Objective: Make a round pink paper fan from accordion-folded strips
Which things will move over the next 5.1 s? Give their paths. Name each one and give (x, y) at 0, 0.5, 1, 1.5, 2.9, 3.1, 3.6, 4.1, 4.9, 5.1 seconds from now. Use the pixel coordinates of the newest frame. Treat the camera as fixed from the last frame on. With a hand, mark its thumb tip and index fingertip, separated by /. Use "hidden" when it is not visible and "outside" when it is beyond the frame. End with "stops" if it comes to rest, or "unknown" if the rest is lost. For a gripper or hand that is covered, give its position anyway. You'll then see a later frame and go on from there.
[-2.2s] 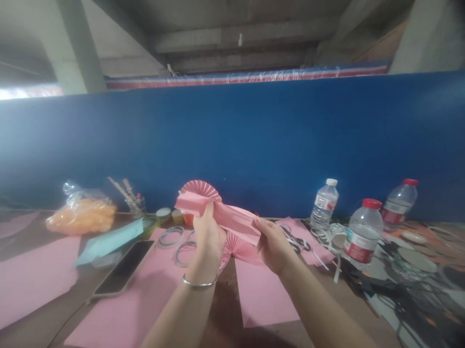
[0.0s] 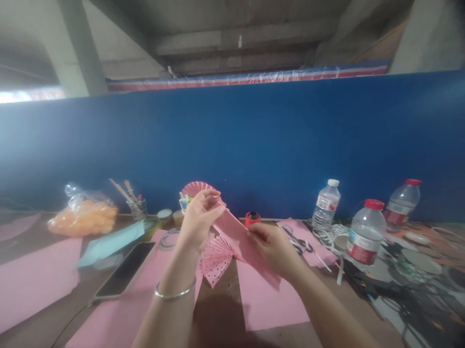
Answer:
folded pink paper strip: (238, 236) (247, 244) (249, 248) (249, 241) (256, 243) (257, 243) (255, 233) (260, 228) (258, 236) (258, 238)
left hand: (225, 206)/(220, 196) (245, 236)/(253, 240) (245, 236)/(251, 242) (228, 230)/(232, 236) (250, 229)/(244, 238) (253, 231)/(247, 240) (242, 224)/(243, 232) (249, 224)/(249, 232) (254, 226)/(251, 235) (255, 226)/(251, 234)
right hand: (254, 234)/(247, 242) (256, 234)/(250, 242) (259, 235)/(252, 241) (272, 231)/(263, 237) (269, 236)/(267, 237) (268, 239)/(265, 239) (271, 230)/(267, 215) (273, 214)/(273, 207) (262, 226)/(260, 221) (261, 228)/(255, 226)

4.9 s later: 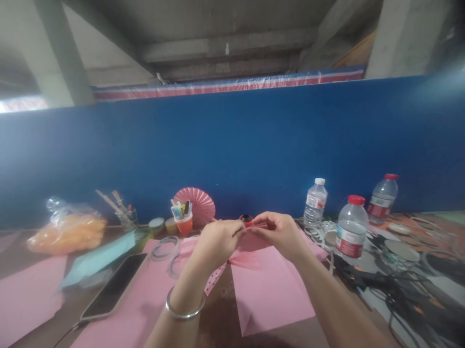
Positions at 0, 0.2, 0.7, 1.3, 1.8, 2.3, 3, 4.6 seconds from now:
folded pink paper strip: (248, 240) (249, 242) (249, 238) (254, 249) (256, 248) (258, 249) (254, 265) (254, 284)
left hand: (244, 230)/(243, 239) (246, 229)/(243, 238) (241, 231)/(239, 240) (208, 233)/(205, 245) (241, 250)/(244, 245) (245, 244)/(246, 248) (220, 256)/(219, 261) (225, 283)/(231, 288)
right hand: (252, 229)/(250, 224) (251, 231)/(246, 229) (264, 221)/(262, 234) (277, 229)/(284, 241) (272, 231)/(276, 242) (273, 237)/(274, 241) (262, 252)/(260, 257) (273, 276)/(270, 284)

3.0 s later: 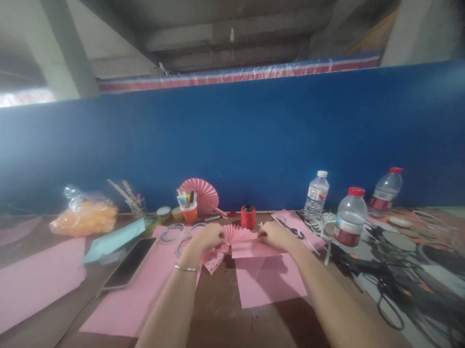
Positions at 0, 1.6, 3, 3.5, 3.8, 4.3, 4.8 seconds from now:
folded pink paper strip: (254, 249) (253, 266) (252, 270) (251, 269) (250, 270) (254, 270) (254, 268)
left hand: (222, 241)/(221, 245) (226, 265)/(232, 269) (250, 273)/(248, 269) (243, 270)/(244, 272) (242, 272)/(243, 276) (247, 269)/(246, 272) (245, 266)/(245, 270)
right hand: (261, 239)/(259, 243) (271, 260)/(268, 267) (260, 267)/(260, 272) (260, 267)/(259, 270) (255, 268)/(255, 272) (265, 265)/(262, 267) (269, 264)/(267, 264)

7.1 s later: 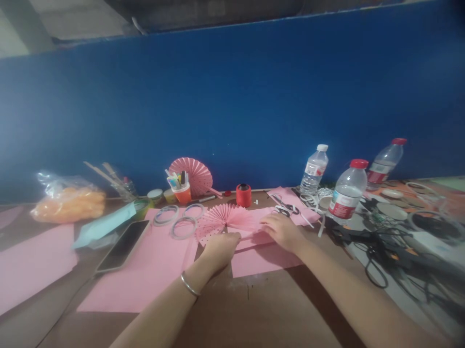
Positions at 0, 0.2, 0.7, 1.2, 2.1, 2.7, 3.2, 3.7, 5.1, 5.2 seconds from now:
folded pink paper strip: (253, 240) (249, 244) (253, 236) (245, 247) (246, 247) (254, 246) (247, 245) stops
left hand: (235, 242)/(235, 244) (237, 244)/(238, 246) (215, 229)/(215, 234) (241, 244)/(240, 248) (225, 255)/(229, 257) (230, 251)/(233, 250) (246, 251)/(244, 252) (238, 244)/(239, 248) (243, 247)/(241, 249) (243, 246)/(240, 250)
right hand: (262, 228)/(259, 227) (255, 241)/(258, 245) (269, 229)/(269, 234) (252, 243)/(253, 246) (259, 244)/(259, 251) (282, 241)/(277, 245) (256, 246)/(253, 249) (253, 241)/(255, 245) (257, 246)/(254, 246) (256, 246)/(254, 247)

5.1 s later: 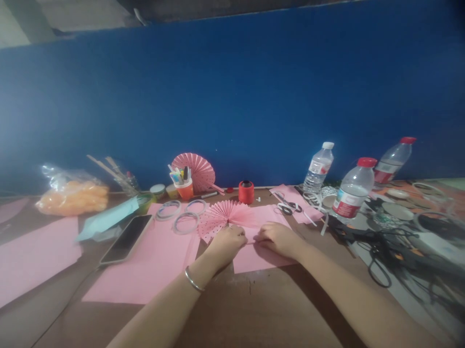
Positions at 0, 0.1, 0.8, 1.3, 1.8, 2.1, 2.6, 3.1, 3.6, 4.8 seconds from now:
folded pink paper strip: (251, 240) (250, 240) (250, 234) (250, 238) (250, 232) (252, 229) (254, 229) (253, 229) (254, 230) (270, 222)
left hand: (245, 243)/(243, 245) (245, 242)/(242, 245) (245, 240)/(244, 242) (246, 240)/(243, 245) (239, 235)/(237, 241) (240, 237)/(243, 239) (249, 236)/(252, 245) (244, 235)/(245, 244) (247, 236)/(249, 247) (244, 233)/(246, 239)
right hand: (259, 242)/(256, 243) (259, 243)/(256, 243) (255, 237)/(254, 240) (252, 239)/(252, 241) (259, 230)/(259, 232) (257, 229)/(257, 221) (252, 231)/(253, 235) (263, 223)/(260, 225) (256, 226)/(258, 237) (256, 228)/(256, 224)

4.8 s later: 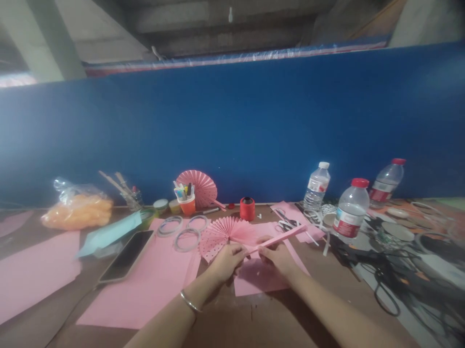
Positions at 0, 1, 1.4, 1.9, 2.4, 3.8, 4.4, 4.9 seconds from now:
folded pink paper strip: (272, 241) (264, 244) (250, 256) stops
left hand: (247, 252)/(249, 258) (242, 253)/(245, 251) (241, 257)/(245, 259) (242, 259)/(243, 263) (241, 265)/(243, 267) (235, 271)/(237, 271) (238, 259)/(239, 260) (237, 265)/(238, 267)
right hand: (259, 247)/(259, 242) (276, 233)/(293, 221) (253, 259)/(250, 260) (254, 256)/(253, 261) stops

